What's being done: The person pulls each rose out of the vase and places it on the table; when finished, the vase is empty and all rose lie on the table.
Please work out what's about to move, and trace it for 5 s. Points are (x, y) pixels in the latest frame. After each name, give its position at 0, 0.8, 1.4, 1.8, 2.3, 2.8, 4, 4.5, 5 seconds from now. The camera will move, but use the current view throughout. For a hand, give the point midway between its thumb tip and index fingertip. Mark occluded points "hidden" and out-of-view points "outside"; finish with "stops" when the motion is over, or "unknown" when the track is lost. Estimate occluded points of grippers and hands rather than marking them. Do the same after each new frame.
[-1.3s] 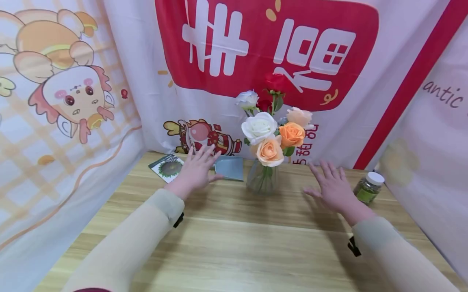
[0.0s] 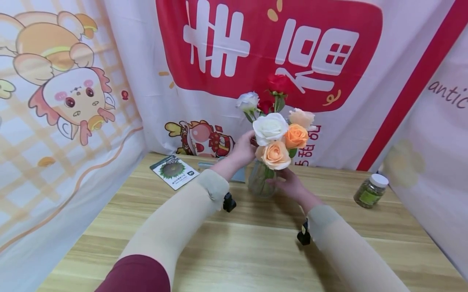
large white rose: (270, 130) (268, 119) (276, 118) (263, 87) (207, 45) hidden (147, 169) (150, 189) (150, 194)
left hand: (258, 143) (262, 133) (265, 134) (258, 103) (216, 64) unknown

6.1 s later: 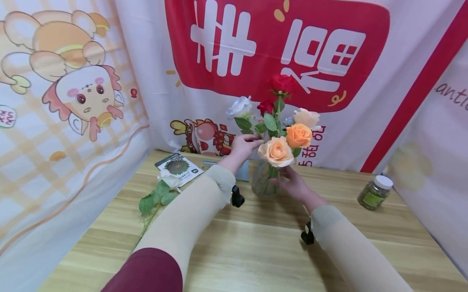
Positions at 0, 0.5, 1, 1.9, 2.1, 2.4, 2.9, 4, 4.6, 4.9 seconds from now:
pale bluish-white rose: (241, 109) (241, 104) (245, 57) (192, 97) (198, 136) (203, 170) (202, 183) (205, 178) stops
left hand: (258, 139) (258, 131) (254, 100) (190, 133) (188, 164) (189, 196) (185, 210) (196, 182) (265, 155) (271, 153)

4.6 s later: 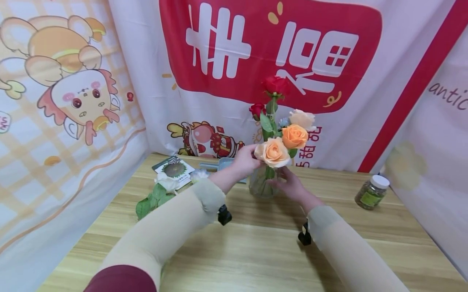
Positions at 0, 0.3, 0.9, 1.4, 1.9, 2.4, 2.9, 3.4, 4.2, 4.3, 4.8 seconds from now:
peach rose: (273, 152) (277, 151) (266, 123) (246, 85) (207, 77) (223, 153) (226, 188) (232, 190) stops
left hand: (262, 156) (267, 154) (263, 125) (248, 92) (215, 87) (219, 165) (220, 194) (219, 190) (256, 140) (259, 137) (261, 132)

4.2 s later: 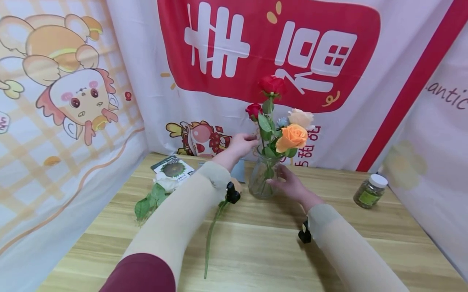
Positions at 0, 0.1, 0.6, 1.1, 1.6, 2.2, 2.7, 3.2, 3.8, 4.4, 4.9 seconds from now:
small red rose: (254, 111) (253, 111) (254, 107) (238, 71) (219, 55) (256, 174) (254, 192) (260, 193) stops
clear glass vase: (263, 177) (263, 177) (263, 177) (265, 176) (268, 173) (273, 172) (274, 173) (274, 173) (274, 173) (277, 174) (279, 172)
left hand: (255, 139) (258, 137) (260, 132) (250, 99) (237, 91) (252, 196) (246, 211) (257, 171) (273, 139) (273, 153) (273, 161)
right hand: (267, 171) (267, 171) (267, 171) (269, 170) (272, 170) (275, 169) (276, 169) (276, 168) (276, 168) stops

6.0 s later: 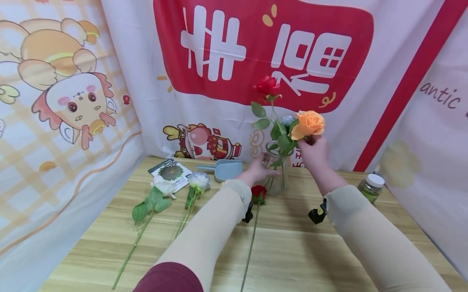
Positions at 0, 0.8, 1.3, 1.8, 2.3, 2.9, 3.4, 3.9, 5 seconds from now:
orange rose: (309, 125) (301, 110) (303, 106) (293, 118) (293, 110) (296, 110) (298, 103) (301, 105) (297, 113)
right hand: (295, 133) (293, 120) (289, 118) (282, 128) (285, 120) (282, 122) (290, 118) (286, 119) (284, 123)

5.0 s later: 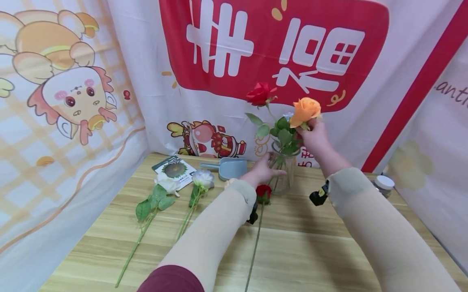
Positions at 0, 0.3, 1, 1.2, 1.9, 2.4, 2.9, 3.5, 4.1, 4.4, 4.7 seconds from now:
orange rose: (306, 111) (296, 112) (326, 97) (322, 101) (306, 118) (306, 114) (302, 112) (304, 121) (313, 116) (300, 112) (301, 115)
right hand: (293, 122) (294, 124) (307, 111) (305, 115) (290, 131) (290, 135) (286, 135) (290, 132) (285, 138) (285, 132) (284, 137)

